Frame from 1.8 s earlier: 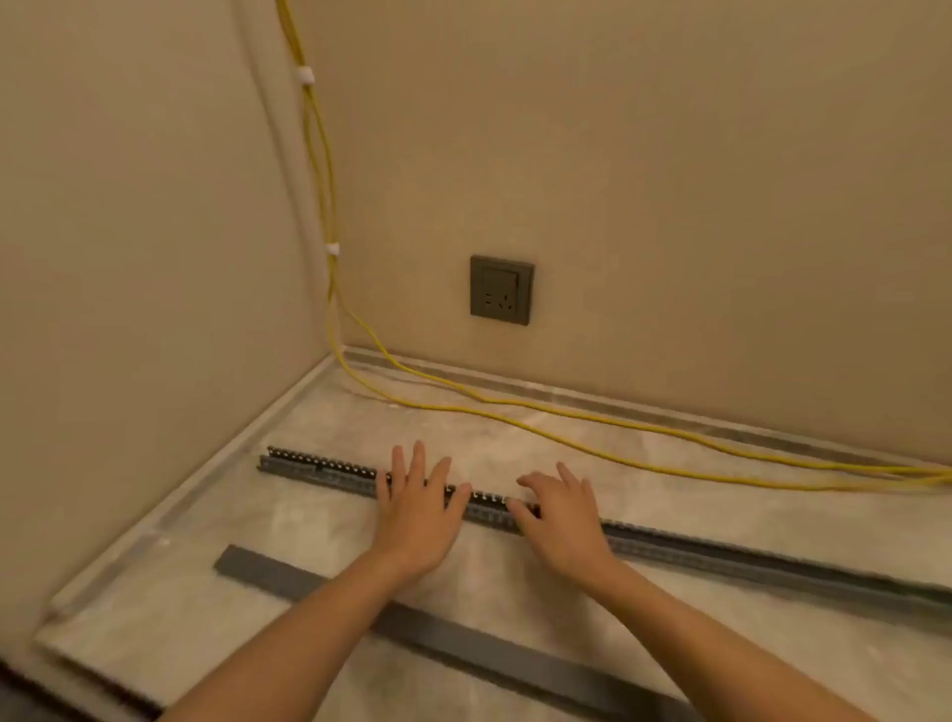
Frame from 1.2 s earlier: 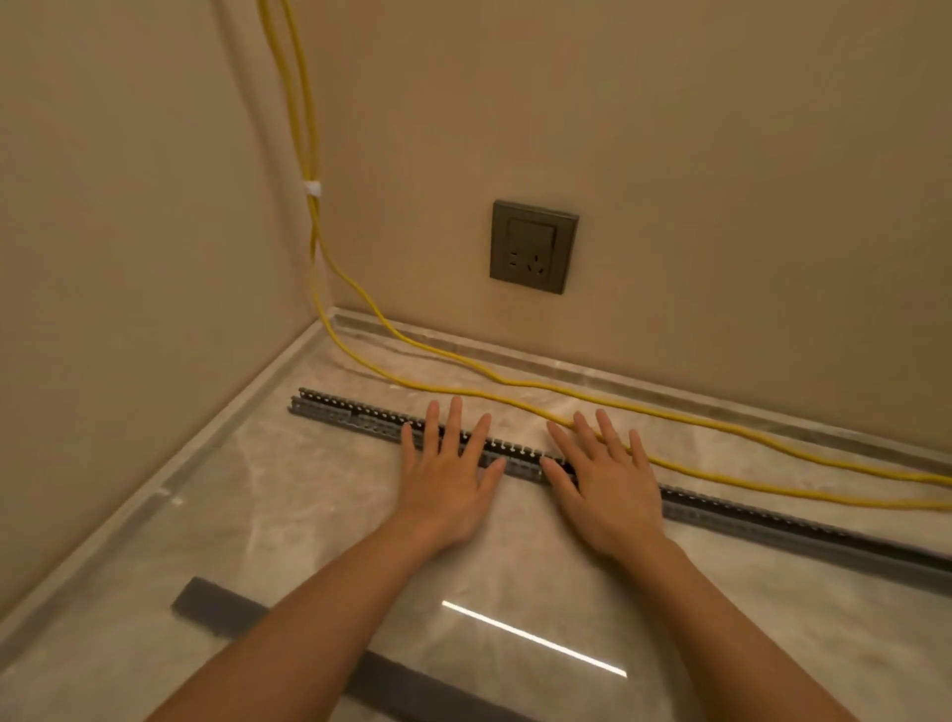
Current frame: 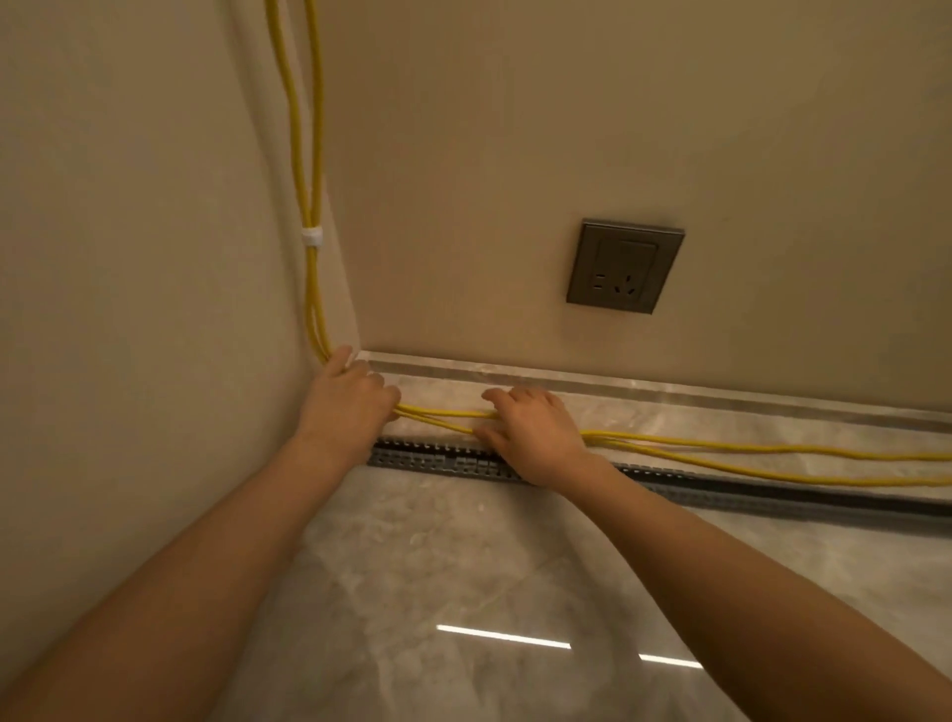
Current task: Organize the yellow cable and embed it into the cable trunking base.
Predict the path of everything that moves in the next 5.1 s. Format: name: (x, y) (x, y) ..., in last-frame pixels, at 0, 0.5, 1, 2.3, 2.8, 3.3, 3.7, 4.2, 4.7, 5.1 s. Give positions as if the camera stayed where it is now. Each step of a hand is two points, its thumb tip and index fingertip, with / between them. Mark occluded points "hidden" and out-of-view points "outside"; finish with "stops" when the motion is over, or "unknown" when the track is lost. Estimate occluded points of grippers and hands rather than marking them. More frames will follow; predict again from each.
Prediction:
yellow cable pair: (440, 415) (425, 381) (411, 446) (379, 463) (506, 486) (502, 488) (509, 494) (532, 476) (499, 466) (602, 474)
left hand: (393, 402)/(385, 395) (381, 394)/(359, 388) (357, 440)/(343, 435) (492, 437)/(485, 400) (509, 446)/(490, 415) (511, 442)/(488, 421) (510, 442)/(484, 423) (529, 445)/(512, 421) (701, 476)/(679, 432) (703, 475)/(680, 438)
right hand: (475, 420)/(484, 388) (491, 396)/(494, 390) (464, 448)/(465, 444) (499, 438)/(487, 392) (619, 476)/(610, 447) (635, 490)/(627, 459) (637, 496)/(623, 468) (670, 496)/(651, 465) (766, 523)/(742, 489) (870, 492)/(851, 466)

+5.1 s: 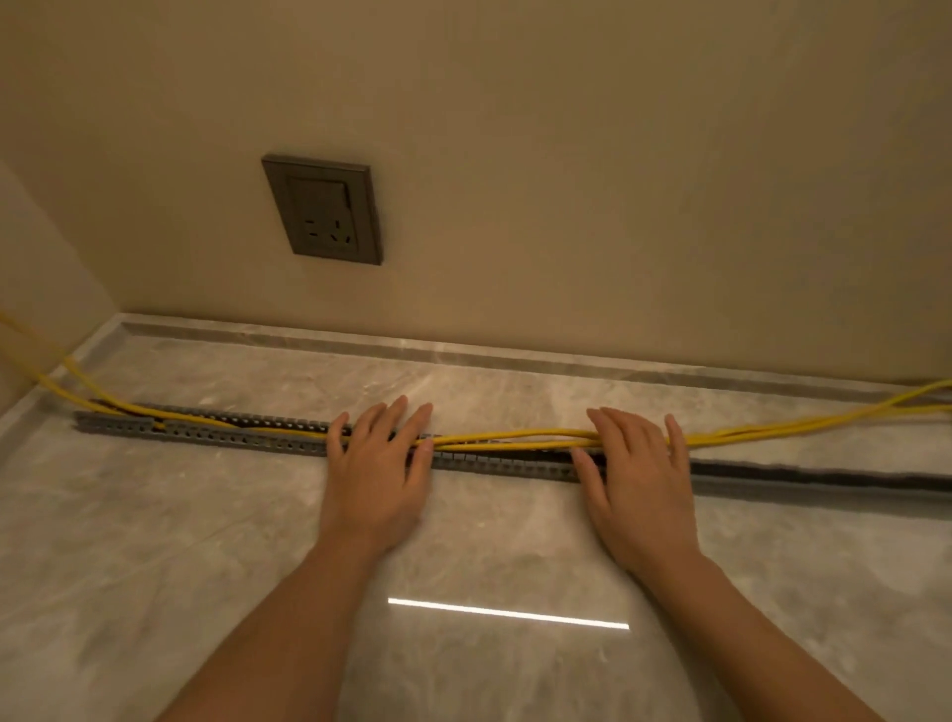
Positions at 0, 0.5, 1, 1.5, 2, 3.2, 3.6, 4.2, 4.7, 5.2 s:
yellow cable pair: (469, 441) (492, 444) (487, 449) (484, 450) (495, 455) (641, 452) (644, 453) (650, 463) (651, 466) (642, 466)
left hand: (424, 435)/(427, 398) (428, 437)/(426, 411) (427, 439)/(425, 409) (426, 438)/(425, 409) (426, 435)/(423, 404) (562, 435)/(545, 408) (564, 436)/(544, 415) stops
right hand: (580, 449)/(593, 424) (572, 449)/(587, 437) (587, 455)/(592, 447) (561, 481)/(555, 444) (573, 469)/(567, 441) (730, 425)/(721, 436) (732, 424)/(743, 441) (771, 432)/(795, 460) (756, 495)/(740, 459) (725, 523)/(705, 459)

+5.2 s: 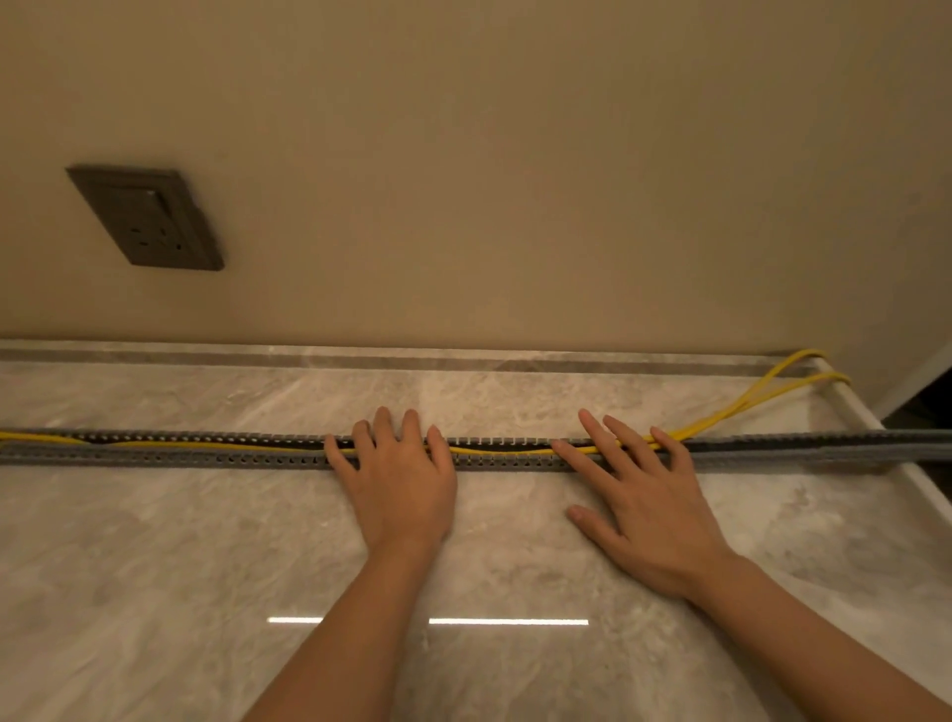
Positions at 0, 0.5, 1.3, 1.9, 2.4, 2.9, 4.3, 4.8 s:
yellow cable pair: (498, 453) (573, 455) (667, 436) (659, 437) (687, 437) (698, 442) (686, 445) (769, 441)
left hand: (426, 429)/(412, 417) (536, 438)/(527, 401) (606, 426)/(561, 398) (608, 427)/(563, 400) (610, 427)/(567, 403) (636, 423)/(572, 404) (664, 418)/(627, 390) (772, 429)/(725, 414)
right hand: (569, 501)/(558, 441) (598, 466)/(583, 416) (742, 413)/(748, 425) (769, 374)/(784, 395) (814, 381)/(853, 392) (810, 425)/(858, 431) (906, 373)/(792, 387) outside/(873, 411)

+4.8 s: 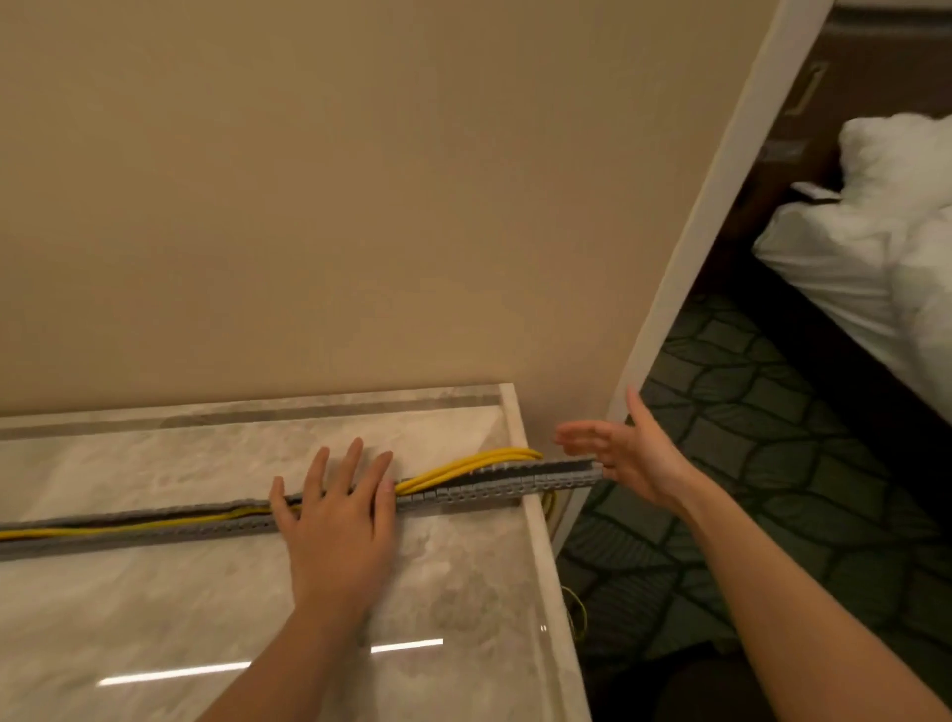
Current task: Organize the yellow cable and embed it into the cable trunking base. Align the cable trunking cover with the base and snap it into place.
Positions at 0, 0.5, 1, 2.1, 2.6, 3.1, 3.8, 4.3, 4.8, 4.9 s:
yellow cable pair: (409, 485) (412, 489) (420, 486) (436, 487) (442, 486) (446, 485) outside stops
left hand: (386, 478)/(388, 457) (383, 483)/(387, 471) (386, 482)/(386, 464) (385, 484)/(387, 472) (384, 484)/(388, 474) (384, 482)/(386, 476) (306, 573)/(297, 499) unknown
right hand: (624, 387)/(553, 435) (611, 428)/(567, 478) (594, 426)/(607, 450) (590, 438)/(621, 459) (578, 443)/(583, 434) (446, 516)/(490, 441) (377, 555)/(403, 462) outside unknown

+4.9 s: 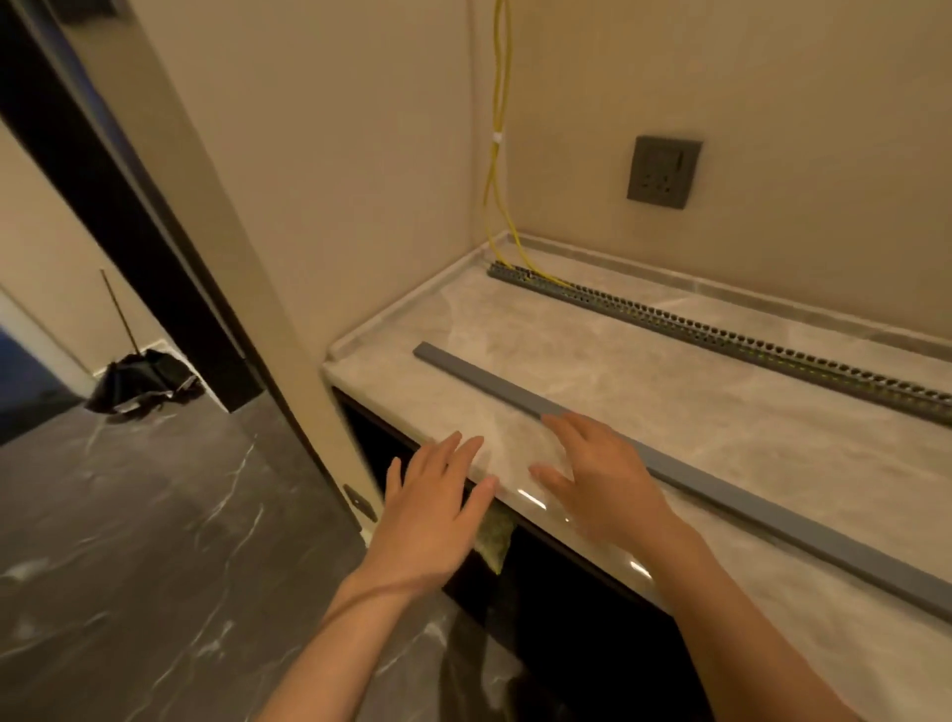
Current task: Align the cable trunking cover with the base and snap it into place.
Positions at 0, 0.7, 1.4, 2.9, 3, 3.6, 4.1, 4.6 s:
yellow cable pair: (547, 278) (547, 278) (539, 285) (520, 281) (521, 279) (486, 255) stops
slotted gray trunking base: (707, 336) (707, 336) (707, 336) (599, 327) (601, 324) (612, 319) (627, 323) (619, 323)
flat gray trunking cover: (677, 473) (672, 499) (710, 500) (682, 378) (684, 378) (694, 371) (679, 355) (665, 358)
left hand: (489, 471)/(481, 427) (483, 300)/(477, 280) (518, 221)/(506, 222) (494, 241)/(495, 247) (494, 240)/(495, 245) (488, 237)/(491, 241) (486, 234)/(492, 235) (487, 228)/(499, 230)
right hand: (527, 461)/(541, 408) (537, 354)/(533, 334) (530, 303)/(545, 294) (579, 290)/(597, 280) (581, 289)/(595, 279) (581, 281)/(600, 275) (567, 249)/(570, 232) (568, 254)/(573, 260)

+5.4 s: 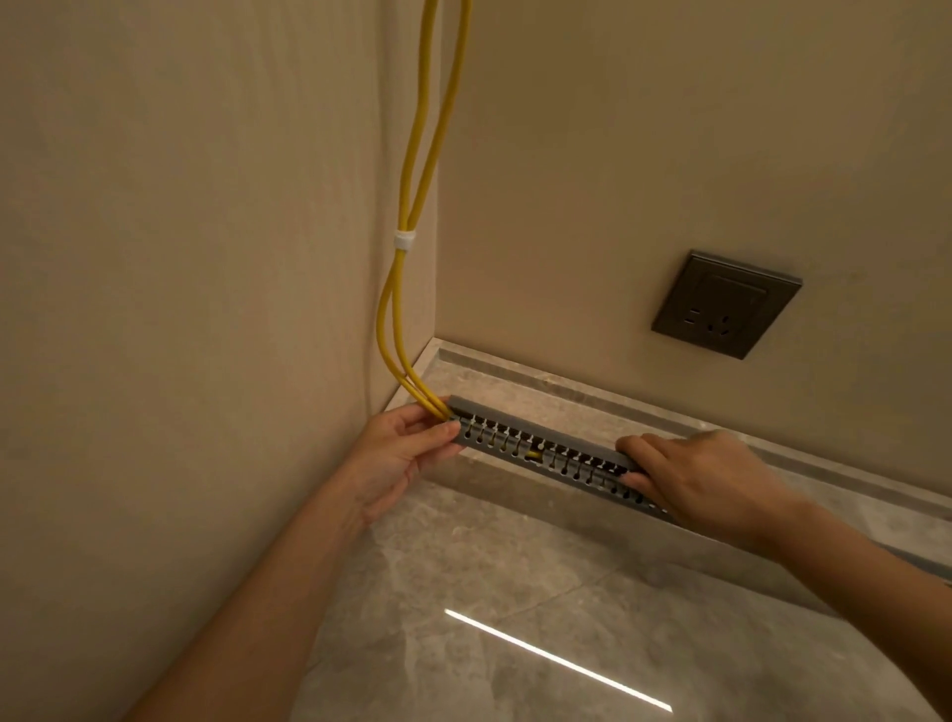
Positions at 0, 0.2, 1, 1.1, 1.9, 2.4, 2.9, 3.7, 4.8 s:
slotted gray trunking base: (640, 497) (645, 508) (669, 522) (668, 519) (672, 523) (672, 524) (730, 546) (745, 538) (698, 526)
flat gray trunking cover: (625, 459) (623, 463) (694, 509) (694, 503) (689, 499) (689, 500) (714, 505) (728, 507) (691, 498)
left hand: (455, 428)/(462, 409) (457, 427)/(463, 415) (461, 424)/(465, 413) (463, 420)/(467, 412) (461, 423)/(468, 414) (461, 421)/(467, 415) (463, 432)/(464, 409) (463, 444)/(462, 401) (465, 429)/(442, 390)
right hand: (613, 465)/(624, 459) (622, 476)/(631, 466) (685, 519)/(704, 505) (690, 512)/(710, 497) (692, 515)/(701, 498) (692, 517)/(699, 501) (517, 448)/(506, 414) (496, 429)/(471, 409) (498, 436)/(492, 430)

